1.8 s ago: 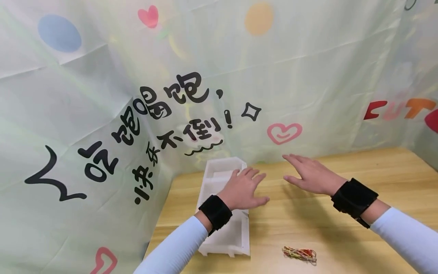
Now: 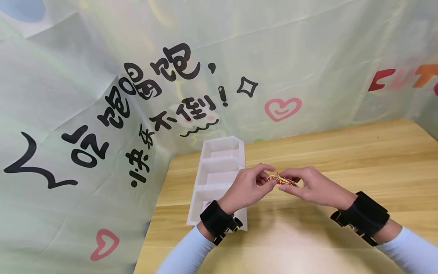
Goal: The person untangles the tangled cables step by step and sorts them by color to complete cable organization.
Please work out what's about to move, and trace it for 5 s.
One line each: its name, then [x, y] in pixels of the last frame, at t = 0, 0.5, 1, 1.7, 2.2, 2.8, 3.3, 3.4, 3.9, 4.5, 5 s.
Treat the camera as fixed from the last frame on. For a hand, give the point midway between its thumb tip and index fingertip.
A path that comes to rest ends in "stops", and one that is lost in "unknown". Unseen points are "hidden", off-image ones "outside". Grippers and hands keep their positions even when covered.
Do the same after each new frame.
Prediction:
tangled bundle of red, yellow and white cables: [282, 180] [282, 175] [286, 172] [289, 171] [283, 180] [288, 181] [287, 179] [288, 178] [292, 178] [304, 168] [302, 169]
thin yellow cable: hidden hidden hidden [269, 165] [267, 169] [266, 175] [266, 174] [266, 174] [267, 174] [218, 148] [217, 144]
left hand: [280, 180] [277, 174] [278, 173] [265, 164] [282, 177] [253, 171] [275, 174] [279, 178] [254, 174] [214, 149] [216, 144]
right hand: [282, 186] [279, 177] [282, 178] [287, 179] [282, 185] [287, 191] [285, 189] [287, 188] [292, 186] [303, 177] [299, 179]

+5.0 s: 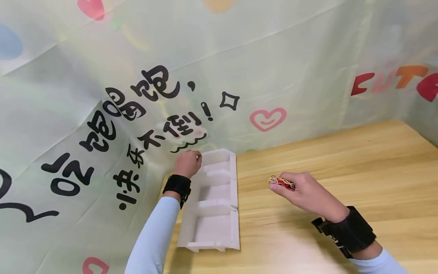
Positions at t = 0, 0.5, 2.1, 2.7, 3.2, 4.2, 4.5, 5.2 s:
tangled bundle of red, yellow and white cables: [282, 182] [282, 182] [286, 184] [277, 185] [288, 182] [272, 186] [275, 186] [281, 184]
thin yellow cable: [205, 158] hidden hidden hidden hidden hidden hidden [216, 166]
thin white cable: hidden hidden [259, 181] [259, 179] [260, 177] [253, 178] [201, 158] [219, 178]
left hand: [204, 157] [221, 153] [251, 176] [269, 193] unknown
right hand: [282, 192] [279, 191] [277, 188] [275, 192] [283, 187] [272, 197] [276, 196] [279, 193]

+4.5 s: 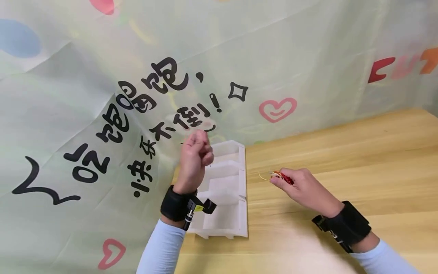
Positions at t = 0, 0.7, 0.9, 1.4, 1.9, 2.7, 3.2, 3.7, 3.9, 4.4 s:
tangled bundle of red, yellow and white cables: [283, 177] [288, 174] [288, 174] [287, 175] [286, 176] [286, 175] [286, 172] [299, 163] [297, 163] [300, 168]
thin white cable: [209, 148] [227, 169] [229, 174] hidden hidden hidden hidden hidden hidden hidden
thin yellow cable: hidden hidden hidden hidden hidden hidden [270, 180] [275, 167] [279, 170] [288, 178]
left hand: [211, 139] [231, 173] [232, 176] [232, 176] [252, 168] [276, 183] [269, 180] [263, 163] [287, 172] [286, 184]
right hand: [283, 187] [286, 184] [287, 184] [287, 184] [285, 184] [285, 183] [287, 180] [296, 167] [293, 165] [301, 157]

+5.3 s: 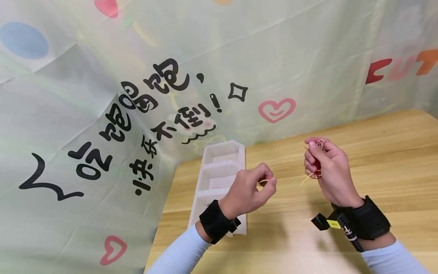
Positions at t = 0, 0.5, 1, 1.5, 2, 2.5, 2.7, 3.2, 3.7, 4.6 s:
tangled bundle of red, yellow and white cables: [316, 160] [314, 161] [308, 165] [304, 158] [282, 172] [273, 192] [270, 192] [278, 192] [290, 198] [282, 199]
thin yellow cable: [264, 181] [239, 157] [225, 152] [230, 154] [219, 157] stops
thin red cable: hidden hidden hidden hidden hidden hidden [252, 187] [258, 192] [264, 196] [268, 204]
left hand: [274, 183] [247, 158] [227, 150] [234, 152] [266, 166] [263, 187] [251, 184] [267, 192] [257, 200] [276, 205]
right hand: [313, 145] [310, 146] [304, 147] [302, 158] [277, 171] [263, 196] [263, 198] [270, 200] [287, 209] [277, 208]

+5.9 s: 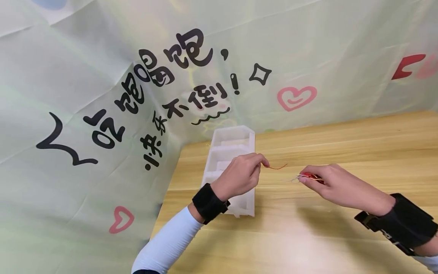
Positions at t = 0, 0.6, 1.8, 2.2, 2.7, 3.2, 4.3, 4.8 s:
tangled bundle of red, yellow and white cables: [310, 177] [311, 179] [305, 180] [304, 181] [303, 180] [303, 177] [308, 171] [315, 163]
thin red cable: [273, 167] [249, 181] hidden hidden hidden hidden hidden hidden
thin grayish-white cable: hidden hidden hidden hidden [290, 180] [283, 175] [291, 171] [294, 179]
left hand: [267, 166] [244, 177] [281, 182] [290, 185] [289, 184] [276, 177] [287, 176] [285, 185]
right hand: [304, 183] [303, 184] [297, 186] [295, 186] [295, 187] [297, 184] [300, 177] [310, 171]

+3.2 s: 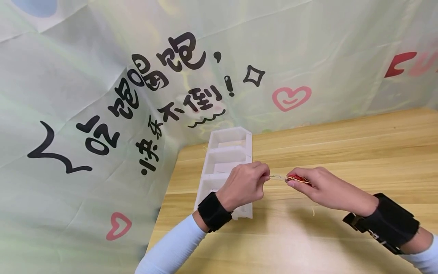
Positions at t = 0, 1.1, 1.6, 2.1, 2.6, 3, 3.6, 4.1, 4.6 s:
tangled bundle of red, yellow and white cables: [298, 178] [303, 172] [310, 164] [331, 162] [361, 158] [358, 161] [347, 165] [330, 166] [311, 177]
thin grayish-white cable: [276, 177] [284, 173] [287, 181] [263, 175] [233, 162] [233, 159] [231, 168] stops
left hand: [272, 179] [282, 177] [280, 187] [253, 178] [228, 162] [230, 160] [233, 162] [281, 169] [299, 180]
right hand: [292, 186] [296, 178] [305, 171] [331, 170] [357, 164] [353, 166] [342, 170] [325, 173] [307, 183]

